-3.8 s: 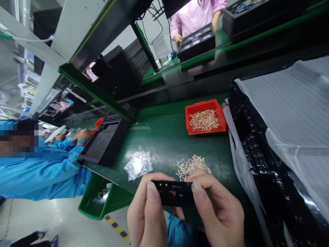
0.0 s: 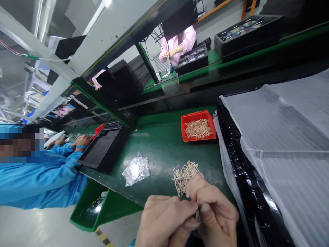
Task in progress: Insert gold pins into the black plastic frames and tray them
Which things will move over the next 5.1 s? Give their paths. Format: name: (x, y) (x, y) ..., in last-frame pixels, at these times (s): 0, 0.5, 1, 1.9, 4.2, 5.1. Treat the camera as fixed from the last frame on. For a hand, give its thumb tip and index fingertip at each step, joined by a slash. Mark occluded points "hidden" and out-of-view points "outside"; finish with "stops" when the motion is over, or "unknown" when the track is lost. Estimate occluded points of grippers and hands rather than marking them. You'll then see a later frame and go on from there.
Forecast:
black plastic frame: (194, 214) (157, 215) (151, 210) (163, 206) (160, 218) (175, 209)
right hand: (204, 207)/(200, 219) (184, 216)/(179, 212) (178, 218)/(175, 223) (192, 193)/(182, 209) (187, 202)/(184, 222) (194, 201)/(188, 214)

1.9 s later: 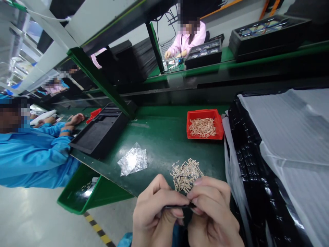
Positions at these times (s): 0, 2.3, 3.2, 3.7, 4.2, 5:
black plastic frame: (180, 209) (180, 225) (200, 217) (178, 99) (188, 102) (188, 102)
left hand: (182, 212)/(190, 204) (191, 234)/(190, 220) unknown
right hand: (201, 193)/(191, 210) (199, 203)/(193, 224) (210, 205)/(198, 215) (159, 196)/(155, 196) unknown

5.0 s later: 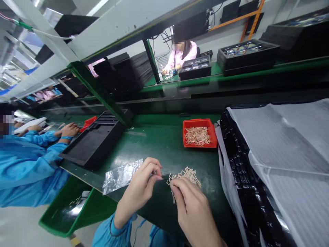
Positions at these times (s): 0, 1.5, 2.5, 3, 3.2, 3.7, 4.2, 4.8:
black plastic frame: hidden hidden hidden outside outside hidden (169, 177) (175, 175)
gold pin: (171, 183) (179, 154) (181, 157) (180, 163) (180, 165) (179, 171) (179, 179) (174, 183)
thin gold pin: (163, 177) (95, 162) hidden hidden hidden hidden hidden hidden
left hand: (155, 172)/(159, 180) (83, 157)/(98, 140) unknown
right hand: (178, 186)/(169, 189) (182, 166)/(176, 166) (182, 154)/(176, 156) unknown

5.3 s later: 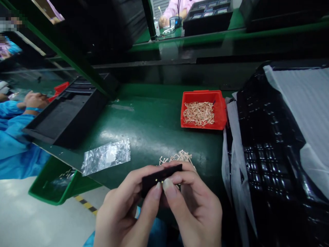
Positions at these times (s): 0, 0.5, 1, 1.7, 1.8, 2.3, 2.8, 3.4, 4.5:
black plastic frame: (161, 178) (160, 176) (160, 176) (156, 176) (156, 178) (155, 180) (154, 184) (153, 186) (155, 183)
left hand: (157, 184)/(165, 170) (155, 183)/(165, 168) (156, 183)/(167, 168) (156, 183)/(166, 167) (156, 184)/(166, 168) (155, 187)/(166, 172) (154, 190)/(164, 175) (156, 196)/(167, 177) (155, 181)/(170, 170)

